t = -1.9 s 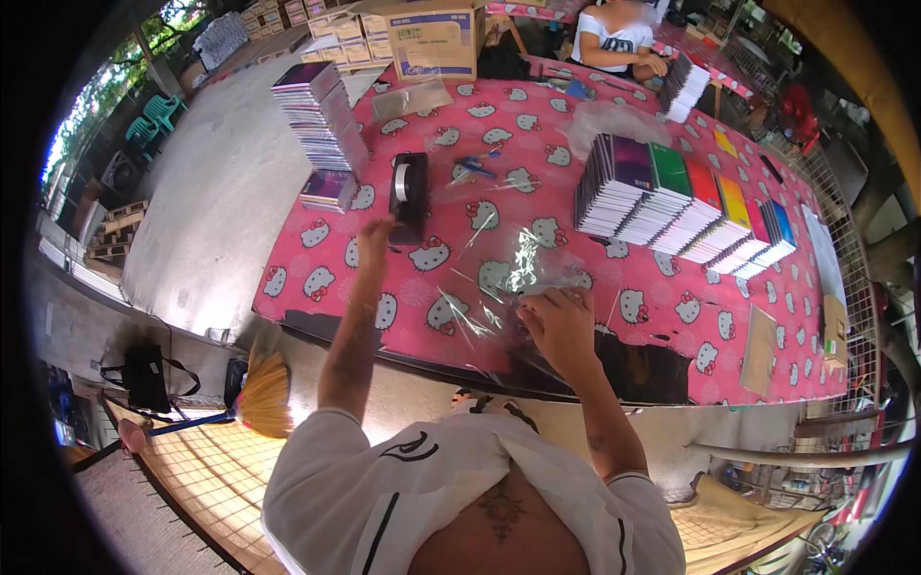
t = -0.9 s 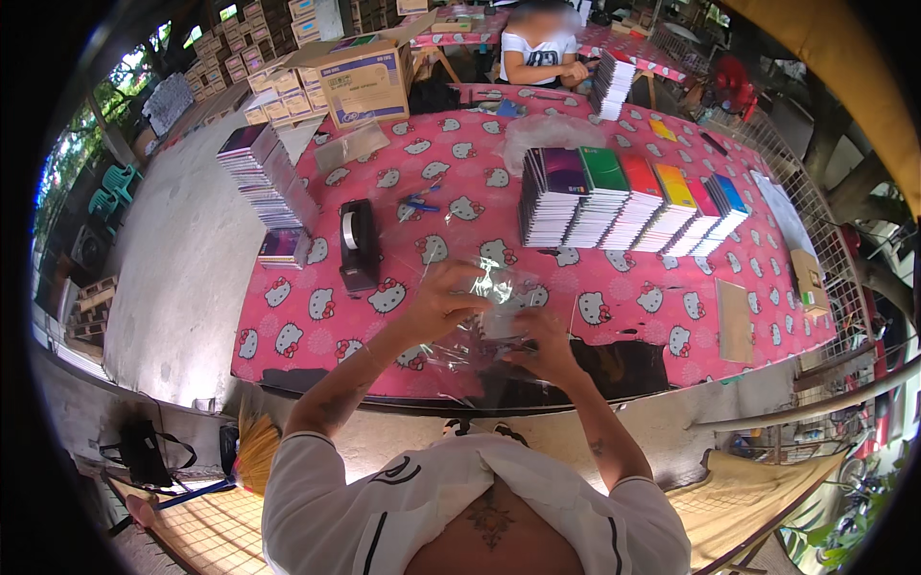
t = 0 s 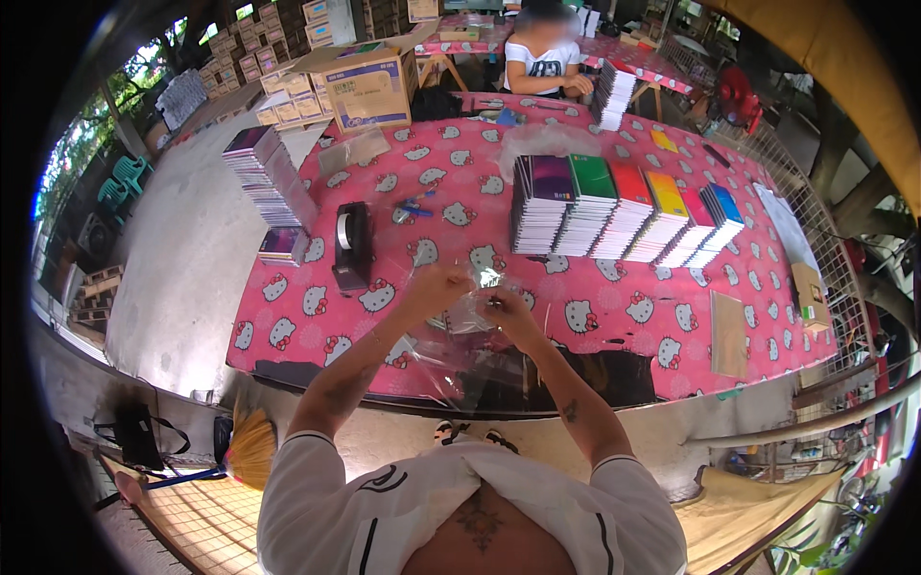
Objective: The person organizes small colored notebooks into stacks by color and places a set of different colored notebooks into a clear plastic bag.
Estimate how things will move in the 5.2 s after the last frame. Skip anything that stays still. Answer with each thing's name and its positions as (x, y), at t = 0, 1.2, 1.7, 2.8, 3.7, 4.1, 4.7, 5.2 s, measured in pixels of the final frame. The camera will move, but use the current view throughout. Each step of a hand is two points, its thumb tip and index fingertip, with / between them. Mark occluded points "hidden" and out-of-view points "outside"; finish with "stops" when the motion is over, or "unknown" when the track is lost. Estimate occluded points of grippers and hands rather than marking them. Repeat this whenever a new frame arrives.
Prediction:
plastic-wrapped purple notebook pack: (472, 315) (469, 326) (471, 314) (468, 318) (463, 305) (353, 280) (281, 236) (276, 237)
left hand: (470, 291)/(467, 284) (465, 326)/(471, 301) (464, 305)/(459, 301) (332, 290)/(329, 289) (465, 321)/(447, 282) (356, 298)/(342, 279) (276, 235)/(277, 245) (454, 347)/(447, 313)
right hand: (480, 304)/(476, 292) (477, 328)/(471, 302) (477, 305)/(481, 278) (481, 305)/(485, 289) (479, 300)/(484, 283) (481, 346)/(492, 310) (467, 359)/(480, 316) (474, 345)/(484, 308)

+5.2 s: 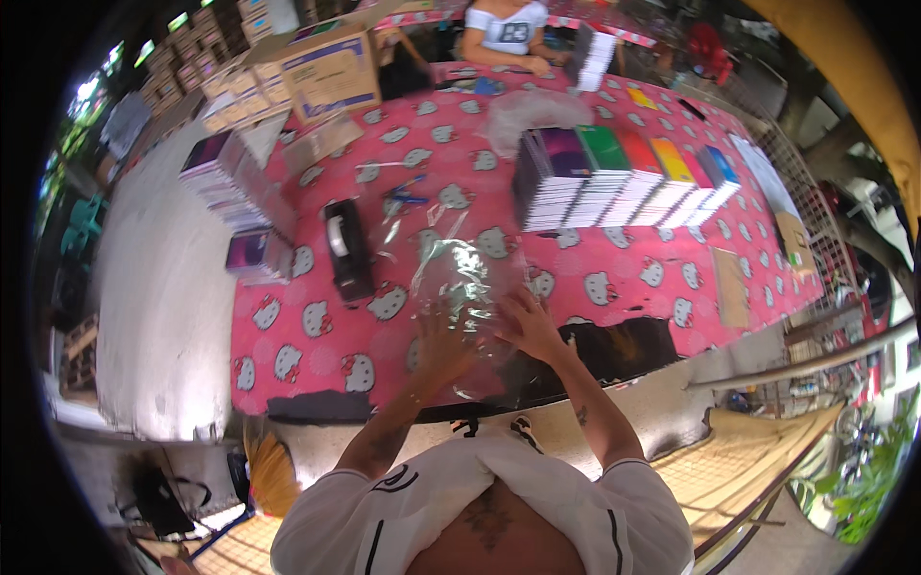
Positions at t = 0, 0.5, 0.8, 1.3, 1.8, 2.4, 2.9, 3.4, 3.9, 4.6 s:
blue spiral notebook: (721, 165) (721, 165) (710, 162) (709, 262) (668, 304) hidden hidden hidden hidden hidden
yellow spiral notebook: (671, 160) (671, 160) (671, 160) (671, 160) (654, 159) (656, 311) (664, 309) (664, 309) hidden hidden
green spiral notebook: (603, 148) (603, 148) (603, 148) (603, 148) (603, 148) (603, 148) (595, 147) (624, 130) (653, 322) (652, 343)
pink spiral notebook: (696, 170) (696, 170) (696, 170) (696, 170) (696, 170) (696, 170) (696, 170) (696, 170) (697, 168) (671, 309)
red spiral notebook: (638, 151) (638, 151) (638, 151) (638, 151) (638, 151) (638, 151) (638, 151) (638, 151) (638, 151) (664, 305)
clear plastic wrapping sheet: (466, 299) (505, 279) (501, 315) stops
left hand: (479, 339)/(465, 305) (569, 284)/(562, 245) (689, 265)/(689, 235) (696, 275)/(685, 258) (664, 262)/(654, 234) (632, 322)/(620, 291) (591, 159)/(565, 149) (617, 158)/(604, 136) (662, 292)/(669, 282) (641, 343)/(655, 319)
right hand: (498, 334)/(503, 294) (695, 219)/(709, 202) (718, 171)/(727, 171) (718, 257)/(713, 231) (659, 170)/(669, 152) (662, 314)/(670, 294) (627, 208)/(629, 185) (652, 256)/(651, 239) (689, 194)/(691, 177) (687, 268)/(685, 258)

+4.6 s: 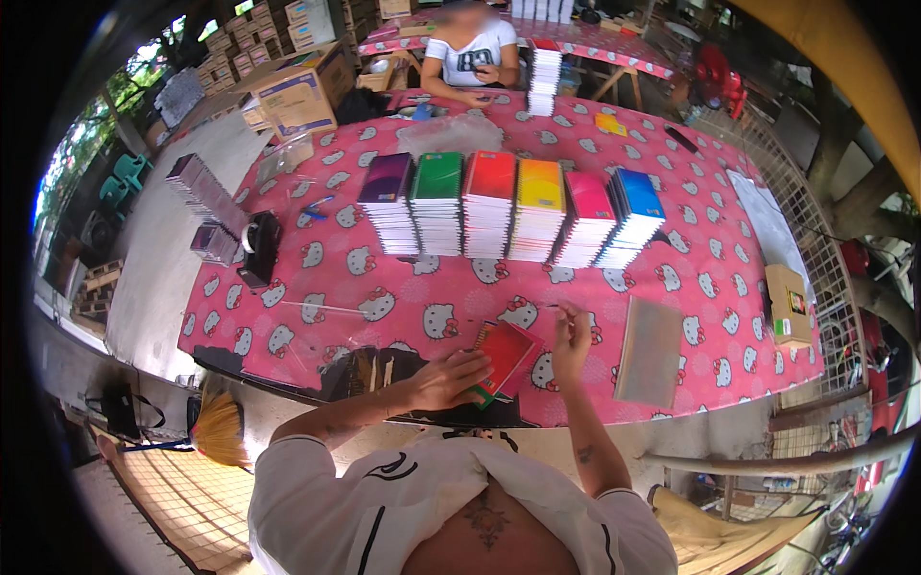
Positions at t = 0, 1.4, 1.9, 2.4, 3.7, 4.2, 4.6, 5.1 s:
purple spiral notebook: (386, 177) (510, 353) (443, 376) hidden hidden hidden hidden hidden
bundle of assorted colored notebooks: hidden (506, 359) (448, 381) (400, 313) (430, 350) stops
left hand: (472, 390)/(492, 369) (491, 385)/(493, 356) (407, 396)/(414, 363) (392, 336)/(388, 298) (425, 373)/(417, 320) (415, 374)/(404, 321) (408, 378)/(408, 361) (402, 387)/(406, 370)
right hand: (560, 318)/(560, 305) (523, 348)/(534, 344) (464, 375)/(458, 359) (443, 420)/(438, 387) (416, 370)/(459, 325) (419, 372)/(445, 328) (446, 350)/(448, 326) (457, 337)/(452, 316)

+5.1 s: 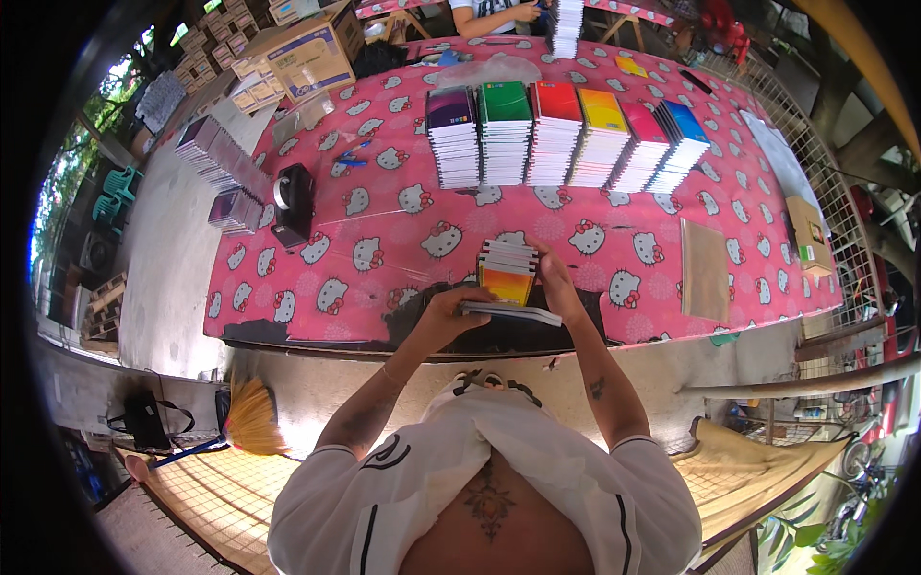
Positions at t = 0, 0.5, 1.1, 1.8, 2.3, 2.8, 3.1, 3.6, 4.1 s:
bundle of assorted colored notebooks: (508, 276) (505, 284) (513, 277) (519, 282) (411, 304) (392, 262) stops
clear plastic wrapping sheet: (389, 256) (389, 256) (389, 256) (389, 256) (409, 255) (418, 278) (415, 280) (408, 268) (404, 272)
left hand: (489, 319)/(490, 300) (497, 310)/(489, 270) (506, 296)/(492, 236) (528, 307)/(525, 254) (399, 293)/(384, 285) (381, 249)/(382, 257) (393, 244)/(374, 253) (370, 260)/(369, 262) (361, 284)/(360, 279)
right hand: (541, 258)/(527, 241) (536, 302)/(527, 251) (498, 298)/(523, 258) (662, 274)/(644, 264) (444, 265)/(448, 246) (449, 306)/(441, 250) (439, 265)/(447, 249) (447, 256)/(447, 257) (443, 290)/(440, 281)

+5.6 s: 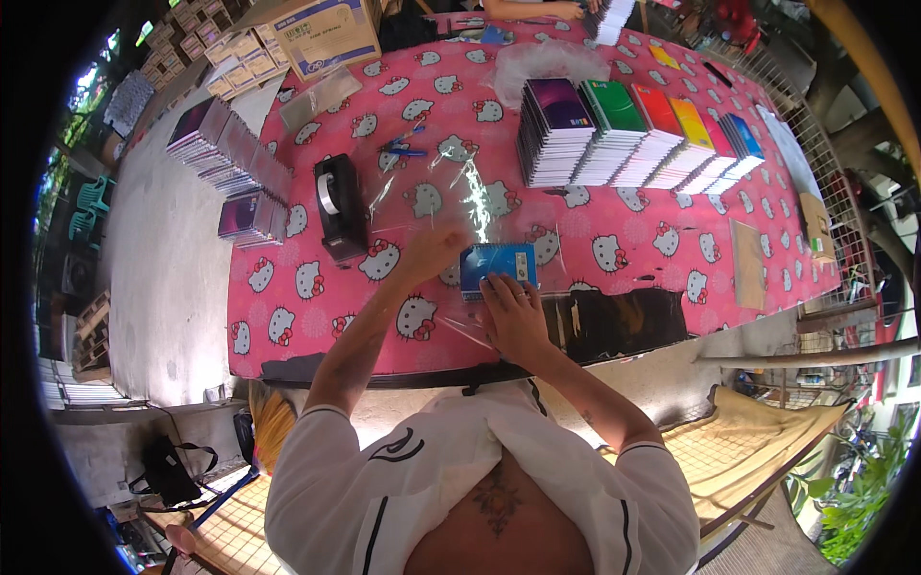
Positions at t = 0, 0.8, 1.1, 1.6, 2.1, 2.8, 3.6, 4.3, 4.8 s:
clear plastic wrapping sheet: (492, 269) (497, 262) (503, 261) (502, 268) (501, 267) (490, 276) (500, 263) (513, 261) (507, 280)
left hand: (471, 243)/(463, 240) (490, 219)/(486, 205) (484, 212)/(491, 205) (491, 271)/(498, 258) (493, 276)/(497, 262) (329, 239)/(326, 239) (501, 266)/(484, 274) (479, 285)/(476, 260) (352, 252)/(329, 240)
right hand: (483, 315)/(486, 283) (484, 317)/(479, 285) (486, 316)/(481, 284) (476, 316)/(477, 286) (493, 305)/(493, 272) (515, 295)/(511, 271) (513, 300)/(510, 280) (522, 197)/(504, 220) (512, 280)/(502, 244)

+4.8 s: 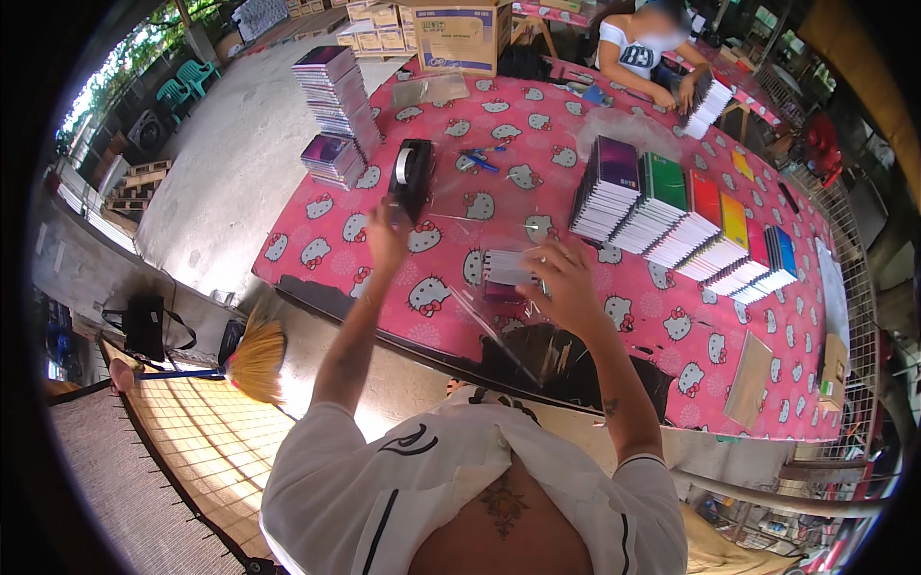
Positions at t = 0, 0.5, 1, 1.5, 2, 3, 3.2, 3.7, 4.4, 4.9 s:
clear plastic wrapping sheet: (512, 273) (494, 273) (495, 266) (505, 279) (509, 267) (505, 266) (507, 267) (509, 267) (501, 268) (500, 270)
left hand: (404, 220)/(391, 202) (385, 213)/(387, 214) (482, 255)/(494, 244) (512, 261)/(522, 256) (500, 264)/(507, 238) (503, 272)/(502, 257) (498, 269)/(501, 259) (498, 247)/(493, 224) (370, 214)/(369, 215) (500, 253)/(492, 251)
right hand: (521, 291)/(525, 257) (475, 279)/(484, 254) (476, 279)/(486, 254) (512, 312)/(517, 279) (519, 259)/(521, 241) (512, 281)/(513, 271) (512, 277)/(513, 268) (520, 263)/(528, 248) (519, 261)/(528, 246) (512, 263)/(526, 243)

